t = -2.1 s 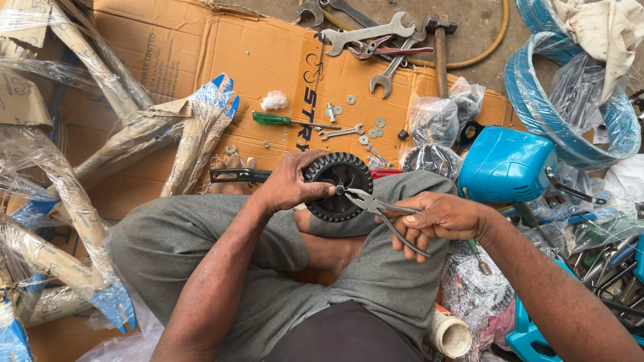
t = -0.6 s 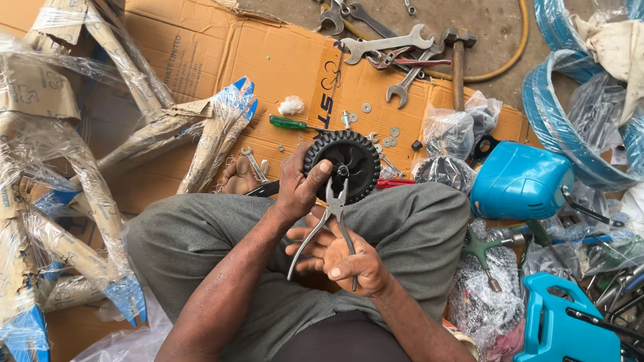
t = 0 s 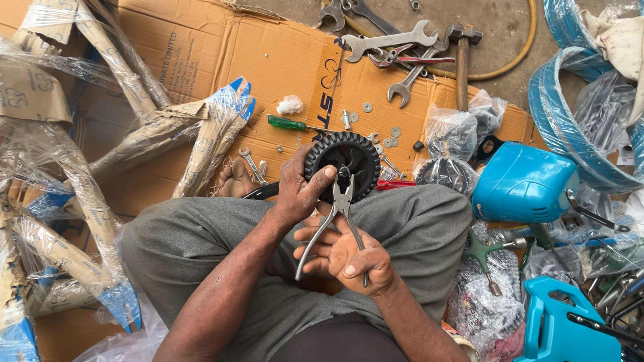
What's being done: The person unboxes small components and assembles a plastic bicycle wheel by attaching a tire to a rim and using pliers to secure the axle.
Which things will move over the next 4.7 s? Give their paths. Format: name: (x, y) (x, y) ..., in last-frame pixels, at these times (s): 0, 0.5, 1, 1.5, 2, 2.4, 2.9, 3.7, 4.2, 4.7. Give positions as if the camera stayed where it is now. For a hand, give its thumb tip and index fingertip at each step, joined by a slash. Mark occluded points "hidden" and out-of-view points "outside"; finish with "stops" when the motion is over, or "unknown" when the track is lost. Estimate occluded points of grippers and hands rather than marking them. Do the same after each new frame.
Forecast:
black training wheel with metal bracket: (342, 168) (350, 166) (353, 179) (357, 190) (354, 192) (325, 141) (322, 135) (332, 165) (330, 166) (334, 143)
steel pliers: (340, 211) (346, 216) (403, 217) (392, 192) (384, 193) (381, 142) (354, 165) hidden hidden hidden
small black axle cap: (419, 146) (419, 146) (419, 146) (419, 146) (419, 146) (416, 140) (414, 136) (341, 150) (334, 161) (341, 137)
left hand: (332, 169)/(326, 146) (342, 170)/(329, 150) (344, 170)/(341, 160) (351, 176)/(345, 168) (347, 174)/(342, 168) (317, 132)/(308, 129) (321, 145)/(309, 119) (336, 158)/(337, 142) (337, 176)/(337, 156) (337, 154)/(335, 135)
right hand: (349, 267)/(313, 208) (338, 267)/(318, 218) (414, 239)/(398, 203) (435, 204)/(401, 164) (423, 187)/(385, 171) (395, 161)/(382, 128) (410, 143)/(413, 131) (334, 162)/(346, 149) (340, 167)/(340, 159) (331, 179)/(342, 163)

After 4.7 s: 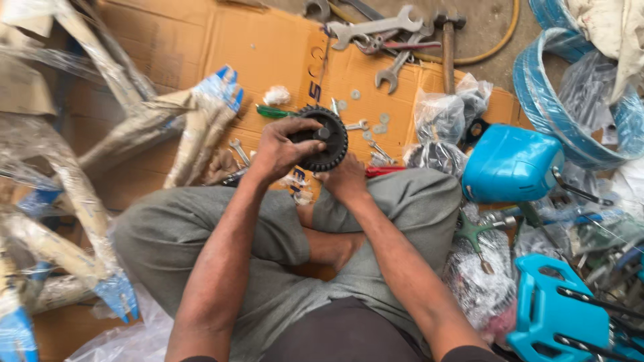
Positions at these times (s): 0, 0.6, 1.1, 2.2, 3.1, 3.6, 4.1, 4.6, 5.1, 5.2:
black training wheel with metal bracket: (318, 139) (317, 138) (321, 144) (318, 152) (304, 145) (325, 115) (541, 222) outside hidden hidden
steel pliers: hidden (363, 124) (346, 142) (357, 138) (337, 158) (299, 158) stops
left hand: (321, 150)/(318, 130) (323, 147)/(320, 127) (323, 153)/(321, 133) (298, 114)/(309, 117) (296, 123)/(291, 108) (313, 119)/(357, 117) (420, 274)/(422, 267) (332, 213)/(334, 216) (316, 218)/(311, 220) (294, 217)/(289, 214)
right hand: (319, 176)/(329, 159) (352, 171)/(360, 134) (341, 181)/(340, 147) (352, 177)/(364, 139) (325, 166)/(341, 147) (341, 225)/(333, 191) (494, 296)/(504, 281) outside (619, 248)/(618, 247) (586, 205)/(586, 207)

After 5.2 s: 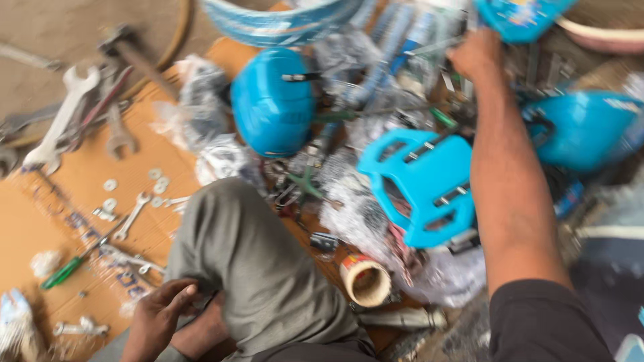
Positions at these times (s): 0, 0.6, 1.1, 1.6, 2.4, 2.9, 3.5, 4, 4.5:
clear green-printed plastic bag of parts: (435, 48) hidden hidden (412, 51) (149, 273) (156, 277) (166, 269) (203, 184) (164, 232)
left hand: (189, 291)/(193, 287) (182, 308)/(174, 305) (186, 302)/(180, 298) (186, 319)/(161, 299) (186, 338)/(161, 345) (165, 358)/(157, 357) (200, 351)/(201, 361) outside (205, 306)/(172, 295)
right hand: (438, 29)/(443, 28) (308, 139)/(312, 139) (325, 139)/(329, 140) (346, 117)/(345, 119) (158, 348)/(140, 316) (151, 322)/(161, 312) (160, 286)/(176, 289) (211, 164)/(188, 177) (180, 210)/(194, 230)

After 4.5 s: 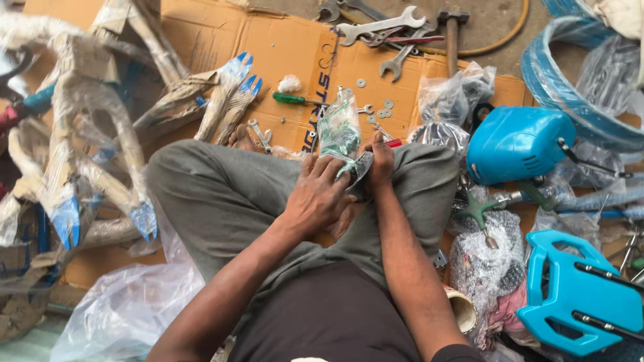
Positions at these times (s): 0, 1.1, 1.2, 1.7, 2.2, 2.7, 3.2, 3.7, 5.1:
clear green-printed plastic bag of parts: (340, 139) (332, 145) (334, 146) (363, 141) (341, 147) (339, 150) (333, 152) (339, 143) (357, 119)
left hand: (350, 201)/(347, 173) (322, 210)/(311, 199) (318, 215)/(307, 199) (310, 200)/(303, 191) (311, 201)/(312, 192) (310, 215)/(312, 205) (312, 237)/(318, 220) (315, 238)/(320, 227) (307, 139)/(302, 141)
right hand: (380, 135)/(362, 155) (344, 143)/(343, 161) (348, 142)/(345, 159) (404, 130)/(393, 137) (319, 188)/(327, 171) (318, 195)/(322, 174) (312, 202)/(311, 197) (317, 167)/(315, 165) (319, 147)/(328, 144)

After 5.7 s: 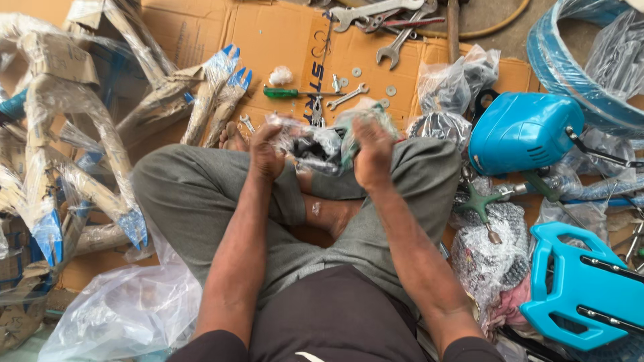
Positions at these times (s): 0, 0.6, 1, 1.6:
clear green-printed plastic bag of parts: (327, 141) (331, 132) (351, 106) (361, 74)
left hand: (277, 127)/(283, 120) (303, 137)/(330, 140) (347, 172)/(322, 156) (341, 57)/(333, 77)
right hand: (354, 124)/(351, 135) (386, 90)/(372, 100) (394, 104)/(386, 112) (425, 109)/(419, 114)

